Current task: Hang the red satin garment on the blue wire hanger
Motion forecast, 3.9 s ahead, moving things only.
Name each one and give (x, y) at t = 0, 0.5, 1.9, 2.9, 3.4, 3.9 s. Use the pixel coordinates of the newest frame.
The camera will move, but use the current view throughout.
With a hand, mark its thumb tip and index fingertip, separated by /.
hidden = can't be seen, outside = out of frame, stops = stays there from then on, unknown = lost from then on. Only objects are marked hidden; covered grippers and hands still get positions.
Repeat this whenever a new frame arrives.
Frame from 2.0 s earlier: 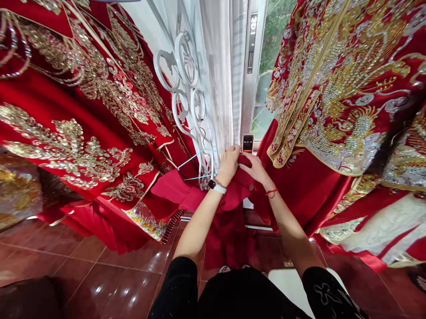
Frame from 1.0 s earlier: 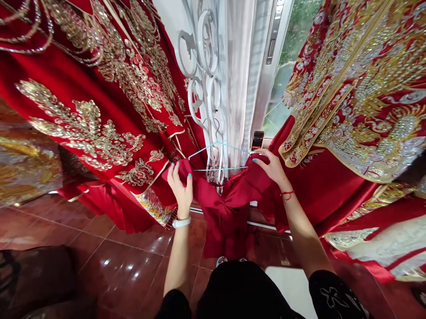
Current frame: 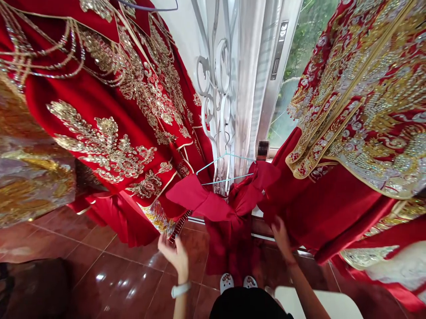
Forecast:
red satin garment: (228, 217) (229, 217) (237, 220) (231, 236) (236, 238) (243, 236)
blue wire hanger: (226, 168) (226, 167) (240, 166) (204, 175) stops
left hand: (177, 237)/(166, 233) (194, 178)/(194, 168) (207, 182)/(211, 180) (194, 217)/(196, 213) (207, 213)/(206, 221) (248, 209)/(242, 213)

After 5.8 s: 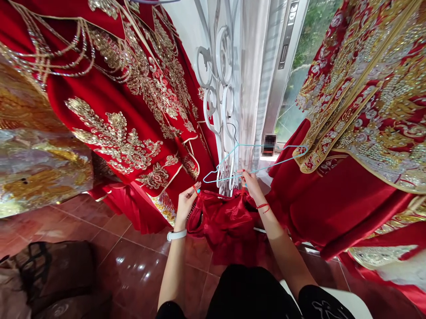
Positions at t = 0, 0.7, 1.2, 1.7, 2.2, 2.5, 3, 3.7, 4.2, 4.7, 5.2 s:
red satin garment: (226, 222) (231, 223) (234, 225) (238, 225) (247, 221) (246, 218) (241, 217) (235, 223) (232, 224) (231, 228) (229, 229)
blue wire hanger: (241, 161) (240, 162) (240, 162) (235, 162) (236, 165) (236, 165) (233, 164) (232, 163) (232, 164) (231, 168) (230, 169)
left hand: (200, 190)/(200, 184) (216, 179)/(216, 178) (216, 180)/(216, 179) (208, 177)/(207, 179) (206, 179)/(205, 181) (205, 178)/(204, 180) (204, 174)/(205, 175) (208, 229)/(206, 231) (191, 205)/(195, 209) (188, 208)/(186, 199) (189, 187)/(189, 181)
right hand: (240, 173)/(238, 173) (236, 177)/(234, 176) (236, 176)/(234, 178) (273, 176)/(270, 172) (288, 161)/(284, 158) (272, 156)/(270, 158) (265, 162)/(264, 157) (249, 169)/(242, 157) (237, 187)/(226, 180) (236, 189)/(227, 185) (237, 190)/(226, 185)

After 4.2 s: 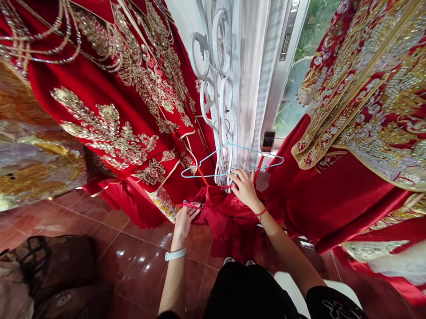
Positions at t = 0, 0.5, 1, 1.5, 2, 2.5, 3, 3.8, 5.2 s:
red satin garment: (230, 220) (228, 223) (226, 225) (228, 222) (229, 222) (234, 212) stops
left hand: (188, 201)/(193, 205) (185, 204)/(183, 195) (186, 183)/(186, 177) (201, 179)/(202, 175) stops
right hand: (235, 184)/(224, 176) (234, 185)/(224, 181) (234, 186)/(224, 181) (236, 184)/(228, 183) (236, 183)/(227, 182) (263, 187)/(263, 182) (262, 204)/(260, 199) (283, 170)/(282, 170) (283, 163)/(286, 160)

